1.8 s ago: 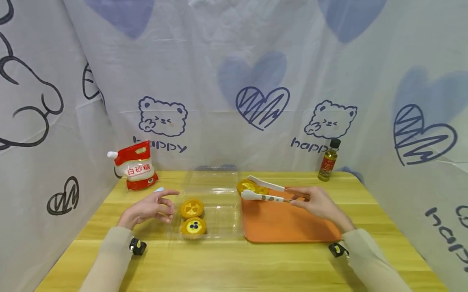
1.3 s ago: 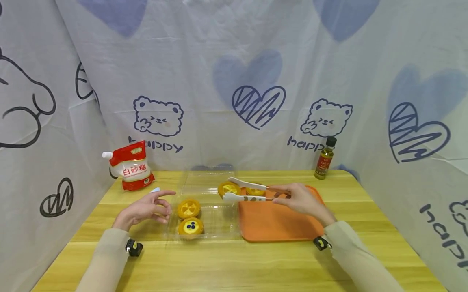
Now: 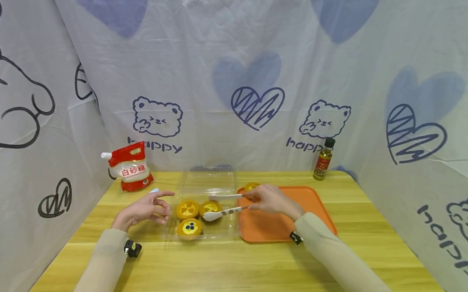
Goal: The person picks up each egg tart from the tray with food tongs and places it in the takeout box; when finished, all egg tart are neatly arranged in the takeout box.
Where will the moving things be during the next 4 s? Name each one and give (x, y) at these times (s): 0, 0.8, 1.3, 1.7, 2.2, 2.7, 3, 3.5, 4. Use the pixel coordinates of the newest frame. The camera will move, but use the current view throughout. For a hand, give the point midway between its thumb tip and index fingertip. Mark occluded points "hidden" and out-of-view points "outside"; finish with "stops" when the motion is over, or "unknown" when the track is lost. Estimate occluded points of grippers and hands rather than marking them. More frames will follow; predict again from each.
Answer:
white-tipped food tongs: (235, 203) (239, 202) (240, 202) (249, 198) (265, 190) (276, 190) stops
right hand: (243, 201) (247, 200) (248, 199) (257, 195) (272, 189) (282, 188) stops

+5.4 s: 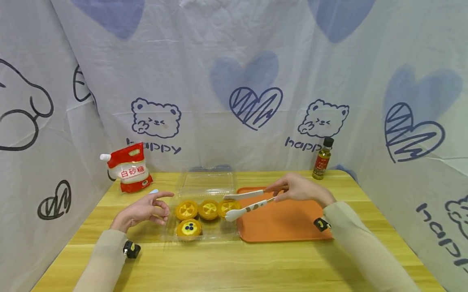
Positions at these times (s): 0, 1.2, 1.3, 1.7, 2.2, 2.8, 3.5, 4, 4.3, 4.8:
white-tipped food tongs: (256, 200) (246, 205) (245, 204) (245, 205) (245, 204) (248, 203) (262, 199) (266, 195) (273, 190) (287, 187)
egg tart with yellow fruit: (230, 209) (221, 225) stops
right hand: (265, 193) (252, 196) (252, 196) (252, 196) (253, 197) (256, 196) (269, 193) (276, 194) (282, 191) (295, 191)

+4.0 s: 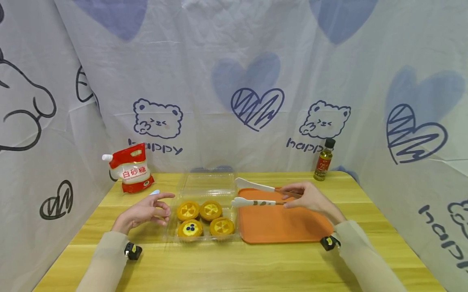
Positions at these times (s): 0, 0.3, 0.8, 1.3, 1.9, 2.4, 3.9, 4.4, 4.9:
white-tipped food tongs: (268, 195) (275, 191) (288, 188) (301, 193) (316, 198) (327, 199) (346, 206) stops
right hand: (278, 195) (284, 192) (297, 192) (309, 199) (322, 204) (329, 207) (346, 211) (347, 214) (347, 216)

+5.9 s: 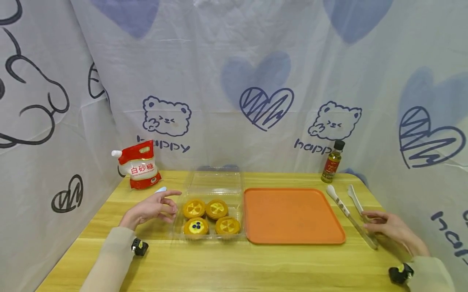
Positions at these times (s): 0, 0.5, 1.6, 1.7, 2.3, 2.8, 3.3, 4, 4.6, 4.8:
left hand: (180, 199) (181, 198) (183, 183) (183, 182) (186, 181) (188, 182) (187, 180) (184, 174) stops
right hand: (354, 215) (331, 205) (271, 192) (267, 191) (248, 189) (242, 186) (242, 184) (243, 176) stops

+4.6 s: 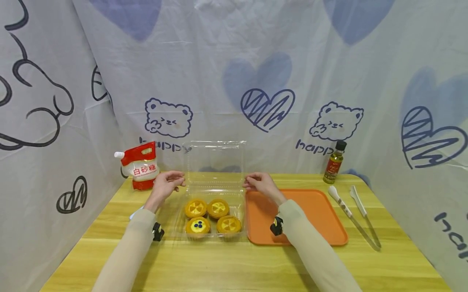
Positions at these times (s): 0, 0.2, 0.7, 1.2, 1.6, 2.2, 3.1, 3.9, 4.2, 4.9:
clear plastic takeout box: (214, 211) (214, 210) (214, 207) (214, 205) (215, 204) stops
left hand: (185, 175) (185, 175) (182, 173) (182, 174) (182, 176) (184, 180) (183, 190) (180, 202) stops
right hand: (244, 176) (244, 176) (244, 174) (243, 175) (243, 177) (243, 181) (242, 191) (243, 204) stops

